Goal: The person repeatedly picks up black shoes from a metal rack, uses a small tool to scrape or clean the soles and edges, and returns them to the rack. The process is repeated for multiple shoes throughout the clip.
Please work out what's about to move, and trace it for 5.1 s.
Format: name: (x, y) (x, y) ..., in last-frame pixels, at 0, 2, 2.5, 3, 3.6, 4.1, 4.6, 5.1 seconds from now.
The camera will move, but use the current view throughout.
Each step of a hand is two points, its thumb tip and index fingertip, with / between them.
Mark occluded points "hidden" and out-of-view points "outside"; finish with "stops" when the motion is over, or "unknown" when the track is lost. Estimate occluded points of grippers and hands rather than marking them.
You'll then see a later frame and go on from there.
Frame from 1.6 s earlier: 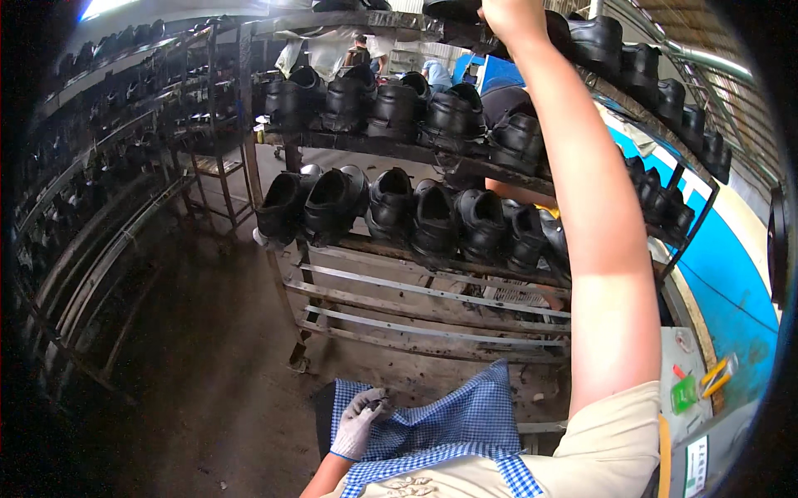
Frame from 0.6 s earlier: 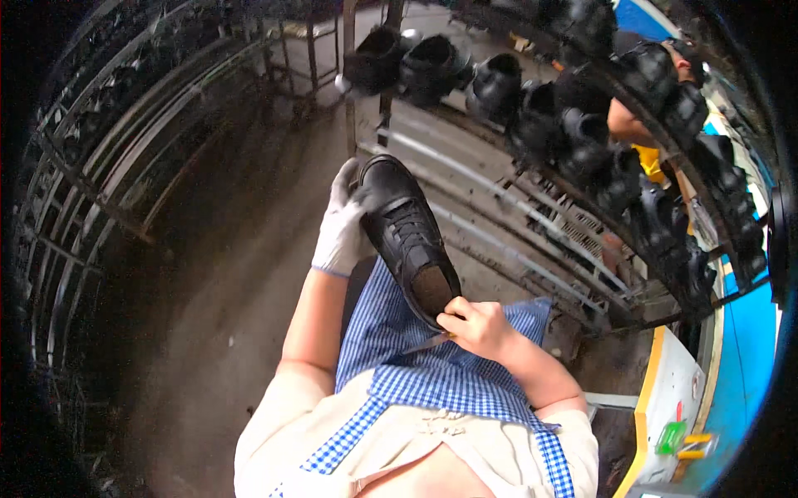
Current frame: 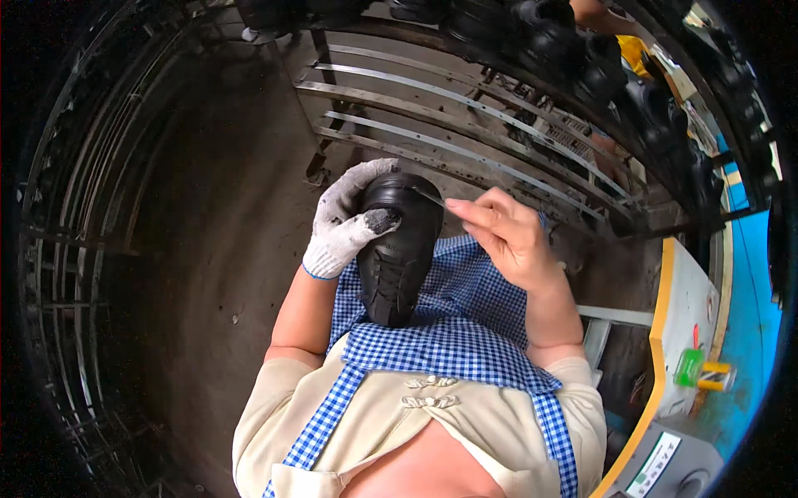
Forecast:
black leather shoe: (399, 247) (373, 229) (381, 219) (434, 187) (446, 165) hidden hidden hidden
small yellow-handled knife: (443, 204) (519, 227) (481, 268) hidden hidden hidden hidden hidden
left hand: (398, 221)/(391, 167) (333, 187)/(334, 148) (286, 172)/(328, 148) (355, 209)/(375, 206) (326, 176)/(353, 165) (365, 195)/(381, 189) (369, 198)/(387, 189) (366, 195)/(390, 187)
right hand: (463, 227)/(450, 203) (479, 237)/(482, 197) (439, 285)/(468, 211) (475, 220)/(499, 159) (535, 205)/(534, 153) unknown

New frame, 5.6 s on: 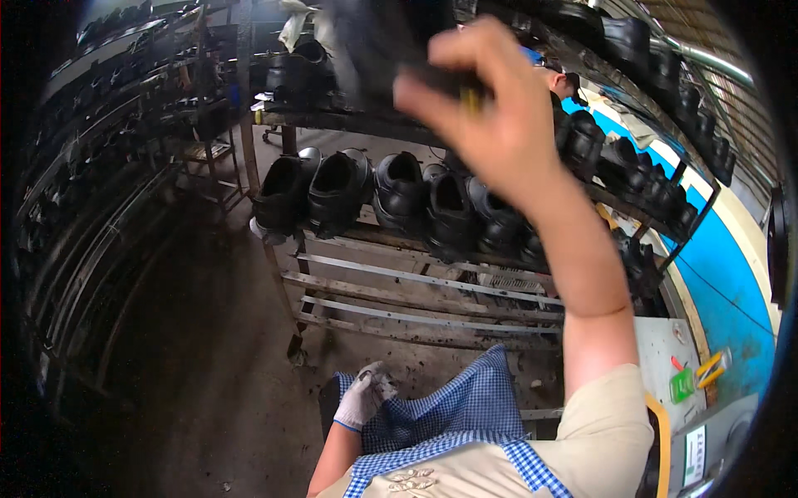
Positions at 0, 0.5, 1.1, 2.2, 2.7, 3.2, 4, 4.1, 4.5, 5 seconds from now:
black leather shoe: (389, 47) (372, 374) (420, 404) (421, 421) (426, 421) (425, 423) (423, 424) (422, 423) (371, 393) (411, 375)
small yellow-handled knife: (469, 97) (436, 423) (480, 368) (480, 378) (474, 378) (477, 381) (476, 377) (482, 373) (497, 392) (492, 393)
left hand: (364, 375)/(379, 365) (325, 347)/(326, 334) (438, 388)/(419, 349) (444, 403)/(421, 365) (446, 405)/(426, 368) (443, 407)/(423, 368) (441, 406)/(420, 369) (438, 406)/(417, 369) (319, 363)/(340, 341) (341, 370)/(356, 360)
right hand: (403, 104)/(432, 61) (430, 431)/(428, 418) (471, 376)/(469, 363) (501, 381)/(489, 374) (496, 381)/(484, 375) (501, 384)/(488, 378) (497, 386)/(480, 377) (501, 381)/(485, 373) (474, 412)/(480, 365) (467, 414)/(479, 352)

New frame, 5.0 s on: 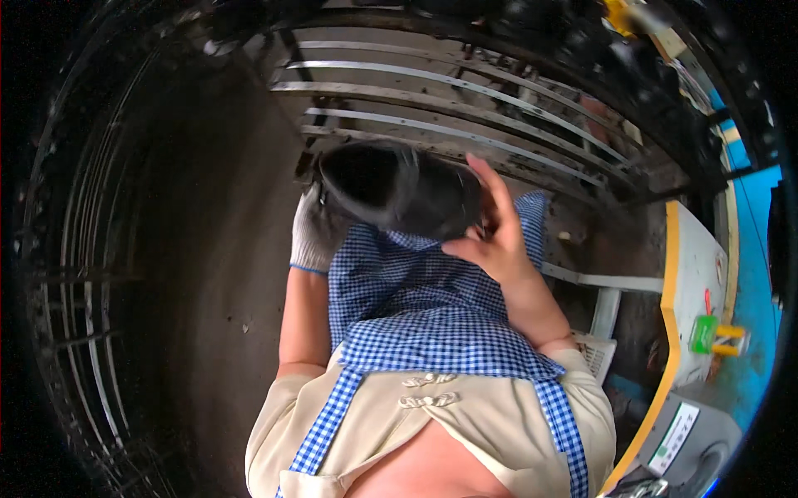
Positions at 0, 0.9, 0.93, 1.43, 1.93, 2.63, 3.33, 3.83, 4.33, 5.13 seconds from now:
black leather shoe: (399, 189) (429, 165) (428, 165) (435, 165) (366, 183) (388, 214) (366, 217) (362, 214) (371, 217) (363, 216)
small yellow-handled knife: (481, 227) (535, 170) (535, 169) (545, 172) (526, 174) (495, 178) (436, 196) (425, 190) (439, 201) (426, 190)
left hand: (313, 183)/(334, 171) (325, 177)/(340, 174) (326, 176)/(341, 173) (354, 198)/(336, 168) (352, 182)/(352, 171) (363, 247)/(396, 185) (388, 245)/(384, 201) (387, 240)/(379, 204) stops
right hand: (441, 251)/(469, 159) (510, 188)/(508, 199) (511, 186)/(510, 200) (509, 192)/(500, 177) (429, 254)/(443, 178) (464, 197)/(480, 146) (469, 223)/(440, 196) (447, 213)/(428, 190) (461, 219)/(443, 196) (445, 207)/(429, 185)

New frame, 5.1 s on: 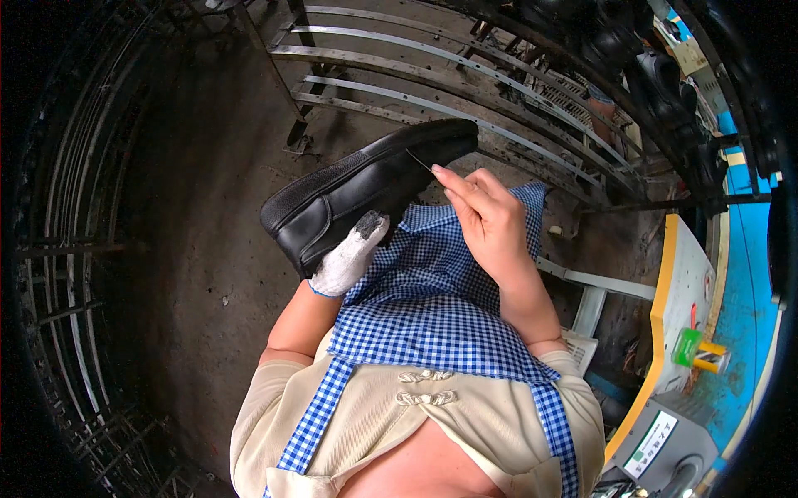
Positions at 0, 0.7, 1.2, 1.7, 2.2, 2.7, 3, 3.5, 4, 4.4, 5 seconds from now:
black leather shoe: (362, 193) (363, 189) (364, 195) (365, 201) (366, 206) (374, 205) (379, 198) (376, 180) (394, 159) hidden hidden
small yellow-handled knife: (434, 172) (437, 169) (439, 149) (454, 174) (442, 187) (428, 189) (512, 136) (478, 196) (545, 124) (522, 169) (510, 177)
right hand: (452, 192)/(439, 167) (445, 191)/(436, 164) (445, 174)/(439, 148) (474, 193)/(461, 174) (442, 175)/(439, 156) (442, 172)/(443, 167) (492, 126)/(497, 124) (449, 205)/(456, 154) (540, 132)/(506, 92) (509, 163)/(506, 158) (499, 168)/(495, 172)

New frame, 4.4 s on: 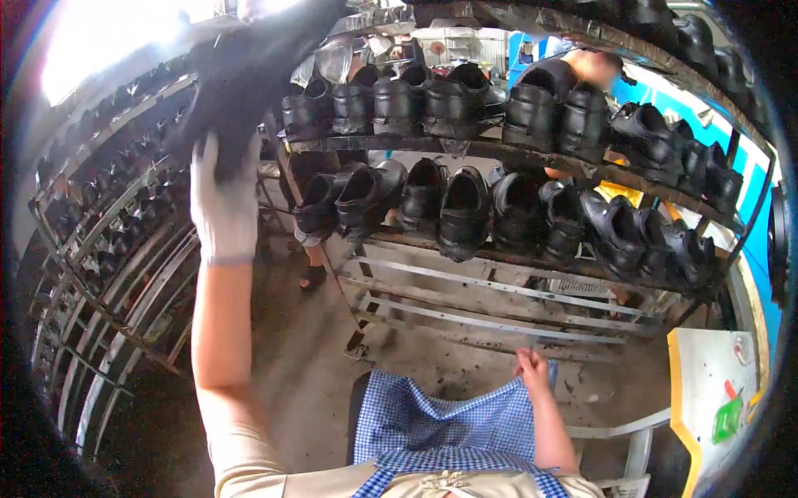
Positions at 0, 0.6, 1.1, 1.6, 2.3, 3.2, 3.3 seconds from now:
black leather shoe: (249, 72) (332, 4) (340, 4) hidden hidden hidden hidden
black leather shoe: (293, 16) (286, 11) (281, 7) (228, 66) (466, 373) (422, 403) (422, 402)
small yellow-handled knife: (530, 357) (523, 366) (516, 366) (521, 368) (515, 354) (456, 375) (456, 373)
left hand: (205, 139)/(209, 115) outside (304, 21)/(249, 20) (222, 105)/(193, 104) (405, 416)/(412, 382) (427, 388)/(425, 353) (426, 388)/(425, 353)
right hand: (518, 356)/(517, 352) (514, 362)/(511, 366) (504, 362)/(503, 364) (513, 360)/(507, 366) (480, 365)/(488, 346) (462, 384)/(457, 360) (463, 385)/(456, 361)

